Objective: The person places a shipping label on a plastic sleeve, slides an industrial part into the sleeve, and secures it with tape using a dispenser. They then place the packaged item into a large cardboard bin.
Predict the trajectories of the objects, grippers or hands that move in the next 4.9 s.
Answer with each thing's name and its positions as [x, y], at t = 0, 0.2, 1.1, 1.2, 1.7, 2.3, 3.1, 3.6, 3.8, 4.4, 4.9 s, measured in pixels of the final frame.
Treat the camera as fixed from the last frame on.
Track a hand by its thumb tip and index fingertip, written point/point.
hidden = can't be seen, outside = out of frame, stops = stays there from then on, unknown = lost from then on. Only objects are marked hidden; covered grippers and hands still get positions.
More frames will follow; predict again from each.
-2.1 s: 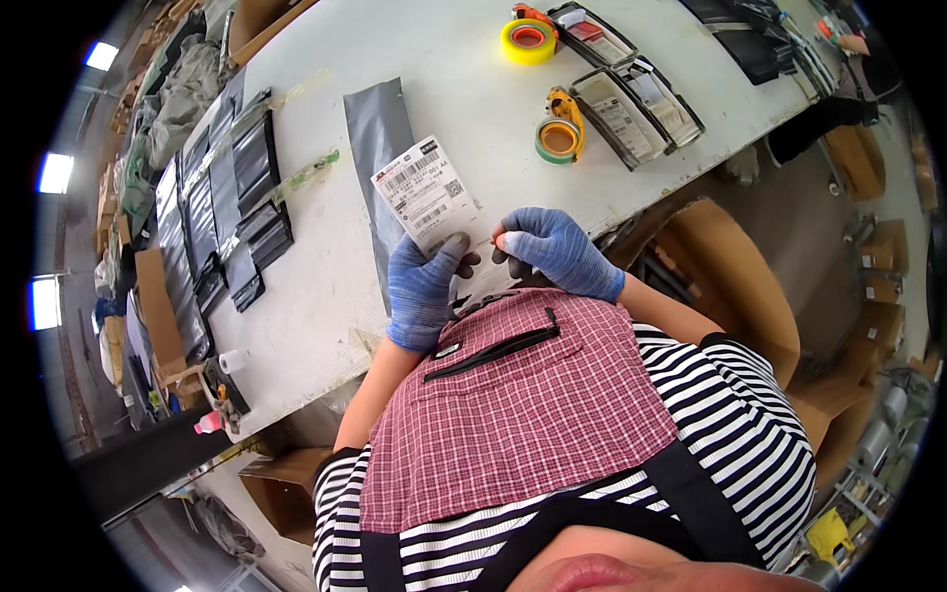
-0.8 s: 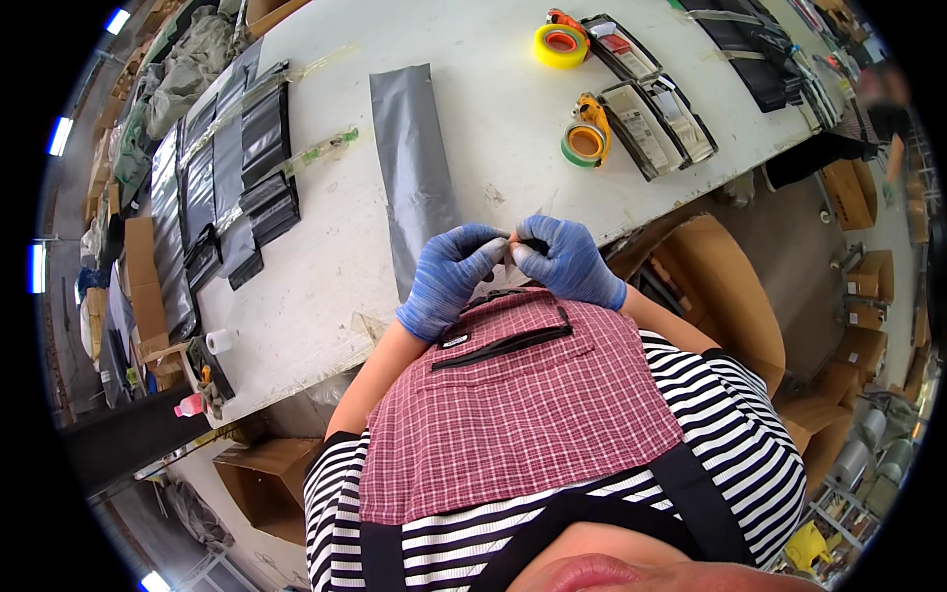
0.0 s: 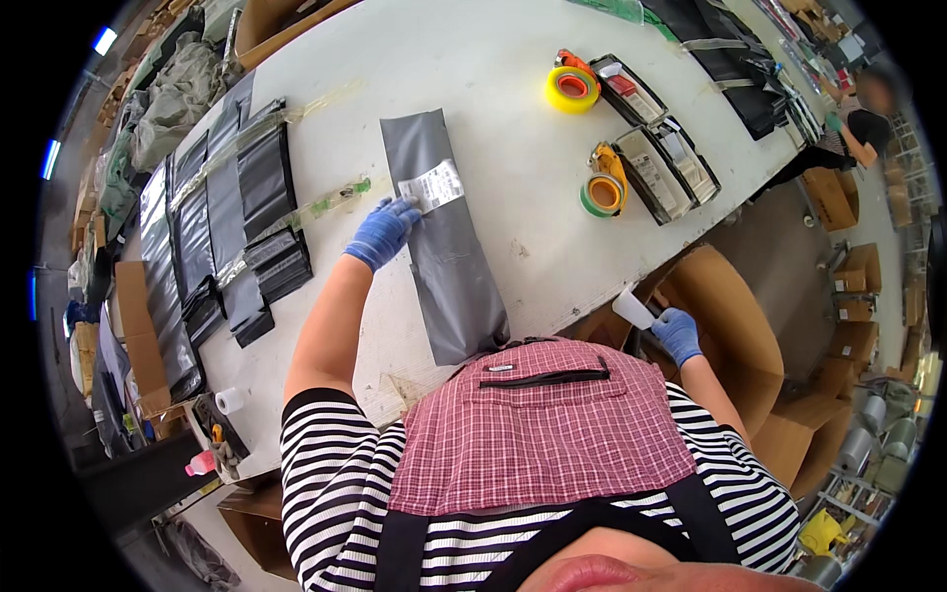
white shipping label: [431, 188] [427, 185] [417, 191] [425, 173] [443, 203] [458, 210] [466, 199] [416, 183] [409, 191] [407, 188] [410, 195]
gray plastic sleeve package: [445, 241] [445, 241] [436, 234] [449, 213] [441, 241] [461, 212] [468, 213] [427, 225] [418, 216] [417, 215] [422, 233]
orange tape dispenser with green tape: [604, 185] [604, 185] [604, 185] [604, 185] [604, 185] [604, 185] [604, 185] [604, 185] [604, 185] [600, 186] [575, 193]
left hand: [408, 217]/[417, 203] [414, 218]/[423, 199] [465, 212]/[453, 183] [476, 214]/[457, 178] [452, 278]/[459, 244] [488, 262]/[471, 219] [482, 221]/[455, 187] [430, 192]/[382, 161] [456, 278]/[419, 234] [447, 309]/[428, 263] [452, 294]/[444, 274]
right hand: [655, 322]/[660, 324] [634, 330]/[642, 331] [595, 336]/[594, 334] [589, 316]/[588, 311] [543, 287]/[543, 289] [453, 195]/[475, 199] [458, 199]/[467, 199] [477, 203]/[481, 193] [530, 241]/[531, 238] [603, 182]/[615, 177] [577, 205]/[570, 190]

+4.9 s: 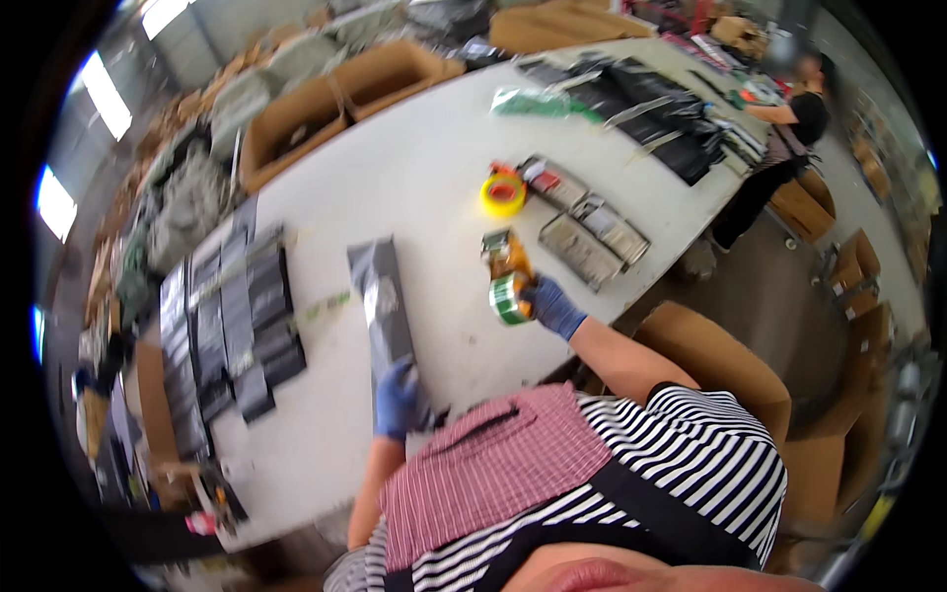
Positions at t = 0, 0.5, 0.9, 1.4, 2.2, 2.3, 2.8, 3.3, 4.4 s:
white shipping label: [380, 297] [385, 299] [385, 299] [385, 299] [358, 302] [361, 298] [364, 301] [366, 303] [349, 300]
gray plastic sleeve package: [386, 324] [390, 340] [390, 340] [390, 340] [374, 337] [376, 334] [370, 336] [356, 339] [343, 325]
orange tape dispenser with green tape: [509, 280] [485, 351] [489, 378] [472, 365] [417, 369] [418, 369] [464, 377] [416, 369] [493, 307]
left hand: [417, 374]/[411, 359] [425, 347]/[459, 358] [454, 377]/[470, 383] [386, 376]/[389, 380] [392, 389]/[363, 375] [402, 390]/[369, 371] [385, 389]/[364, 374] [371, 391]/[351, 378] [360, 362]/[342, 356]
right hand: [515, 290]/[510, 280] [500, 364]/[503, 320] [511, 396]/[502, 356] [506, 374]/[495, 343] [438, 380]/[436, 354] [439, 380]/[436, 353] [489, 386]/[468, 352] [438, 377]/[417, 344] [495, 296]/[498, 294]

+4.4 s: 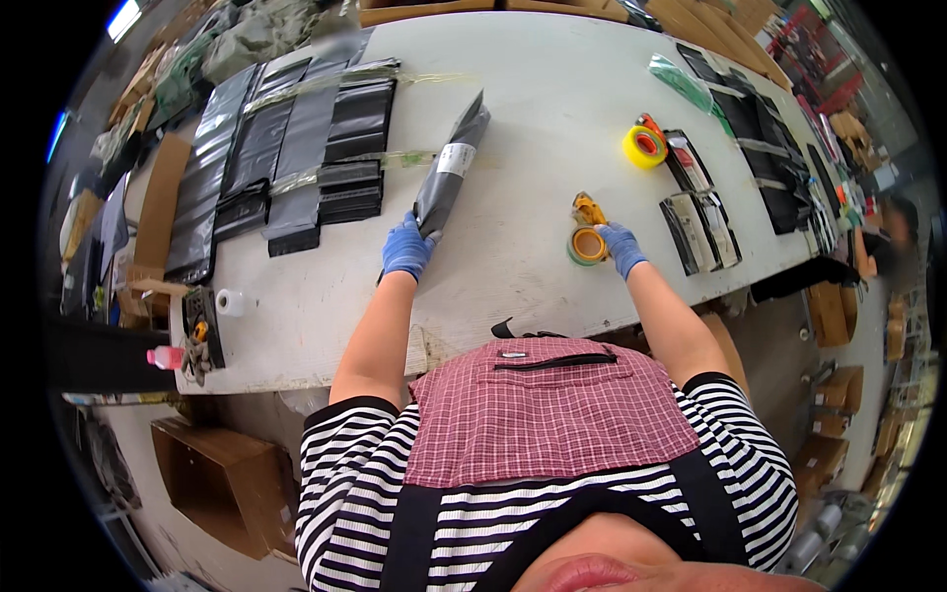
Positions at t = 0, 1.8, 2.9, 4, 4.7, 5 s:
blue patterned roll: hidden [619, 377] [619, 377] [620, 357] [625, 363] [623, 366]
blue patterned roll: hidden [641, 374] [641, 374] [641, 374] [647, 387] [648, 398]
left hand: [433, 228]/[410, 214] [644, 348]/[650, 328] [624, 312]/[644, 275] [602, 296]/[625, 261] [591, 297]/[592, 271] [596, 293]/[607, 262]
right hand: [596, 225]/[594, 225] [618, 470]/[618, 469] [576, 439]/[573, 439] [606, 373]/[612, 374] [619, 379]/[624, 369] [618, 384]/[618, 380]

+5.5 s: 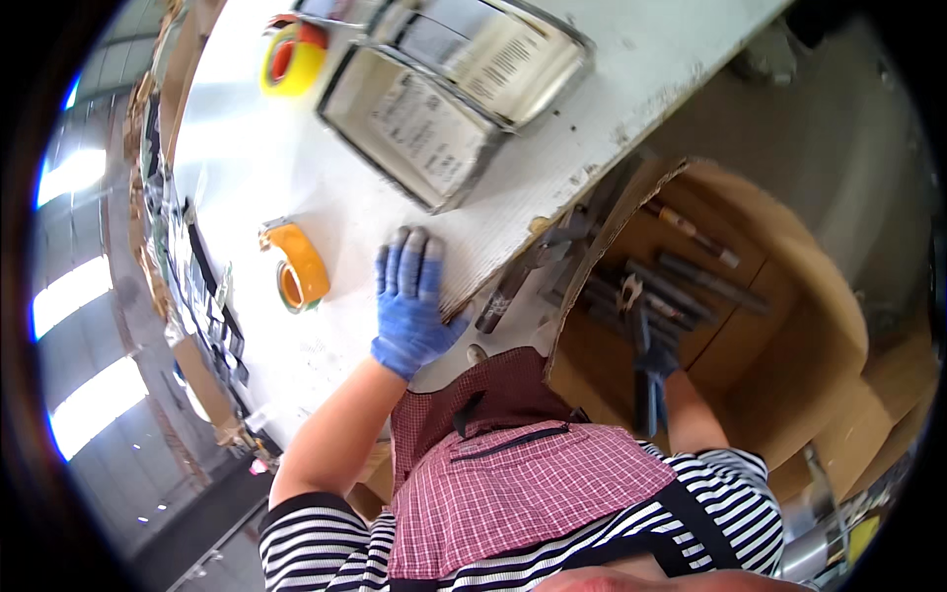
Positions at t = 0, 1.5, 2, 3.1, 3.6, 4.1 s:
blue patterned roll: [641, 352] [156, 374] [176, 298] [313, 223] stops
blue patterned roll: [654, 377] [185, 386] [195, 293] [349, 188] stops
maroon and cream roll: [691, 232] [691, 232] [691, 232] [691, 232] [698, 231] [698, 257]
left hand: [461, 303]/[434, 235] [216, 416]/[207, 368] [224, 338]/[226, 304] [496, 334]/[518, 323] [481, 346]/[495, 336] [502, 350]/[527, 338]
right hand: [634, 362]/[646, 338] [217, 429]/[212, 372] [229, 353]/[233, 296] [653, 311]/[653, 310] [647, 207]/[655, 202] [670, 235]/[669, 239]

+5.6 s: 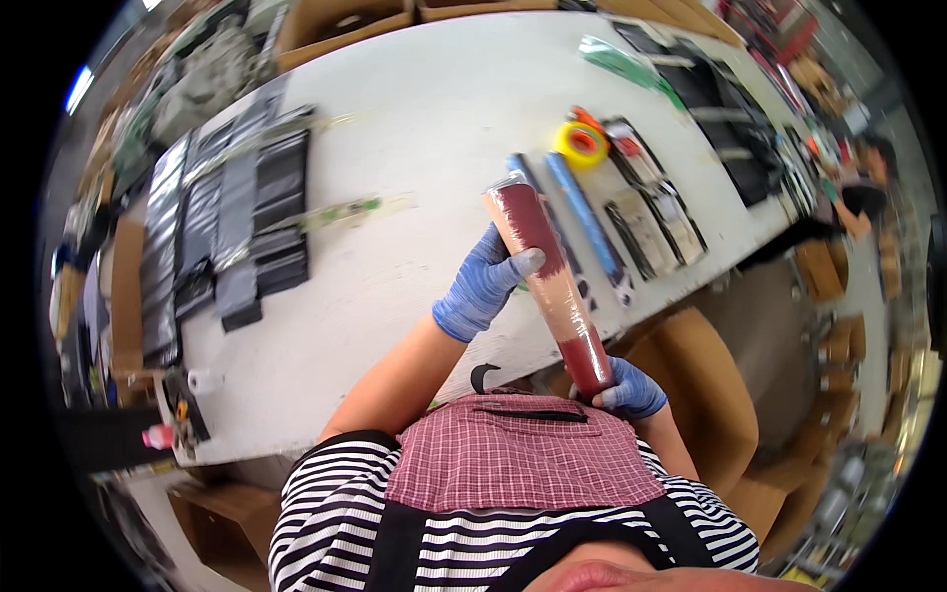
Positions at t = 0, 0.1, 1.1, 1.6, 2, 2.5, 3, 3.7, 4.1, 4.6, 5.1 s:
maroon and cream roll: [552, 284] [514, 283] [454, 320] [454, 320] [454, 320] [454, 320] [454, 320] [454, 320] [454, 320] [454, 320] [449, 306]
left hand: [539, 253]/[537, 218] [498, 253]/[492, 216] [334, 431]/[341, 427] [419, 384]/[426, 373] [492, 388]/[496, 376] [504, 391]/[509, 378] [473, 449]/[481, 430] [419, 501]/[424, 484] [471, 479]/[476, 459] [475, 444]/[476, 439] [317, 339]/[314, 328]
right hand: [596, 405]/[575, 374] [565, 398]/[548, 359] [566, 429]/[571, 422] [605, 468]/[605, 464] [632, 462]/[627, 458] [642, 452]/[636, 448] [633, 462]/[624, 459] [641, 482]/[632, 483] [593, 441]/[584, 431] [615, 440]/[603, 438] [480, 347]/[489, 305]

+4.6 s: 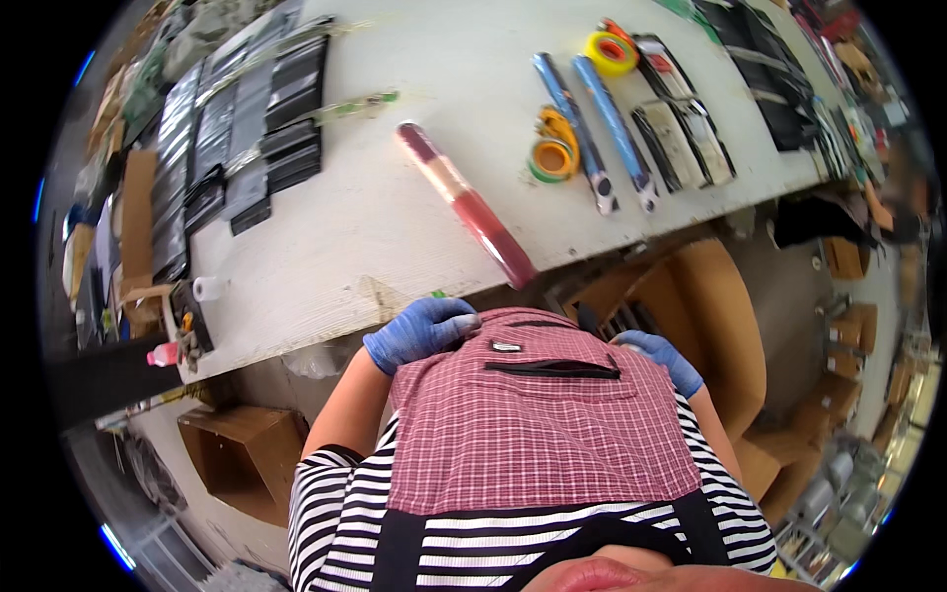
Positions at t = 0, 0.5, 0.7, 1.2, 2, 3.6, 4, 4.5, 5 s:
maroon and cream roll: [466, 203] [461, 188] [467, 173] [480, 177] [474, 172] [443, 247] hidden hidden hidden
black plastic sleeve: hidden hidden hidden [295, 107] [344, 144] [377, 146] [453, 151] [473, 132] [462, 136]
left hand: [472, 328]/[474, 326] [321, 215]/[319, 206] [289, 127]/[285, 112] [296, 157]/[296, 152] [382, 176]/[385, 181] [399, 210]/[401, 205] [462, 294]/[464, 286] [475, 228]/[468, 221] [464, 210]/[448, 219]
right hand: [623, 350]/[611, 346] [489, 233]/[503, 192] [489, 225]/[503, 183] [497, 228]/[510, 188] [490, 218]/[507, 182] [429, 183]/[452, 159] [500, 274]/[494, 271] [505, 233]/[504, 238] [690, 155]/[685, 149]

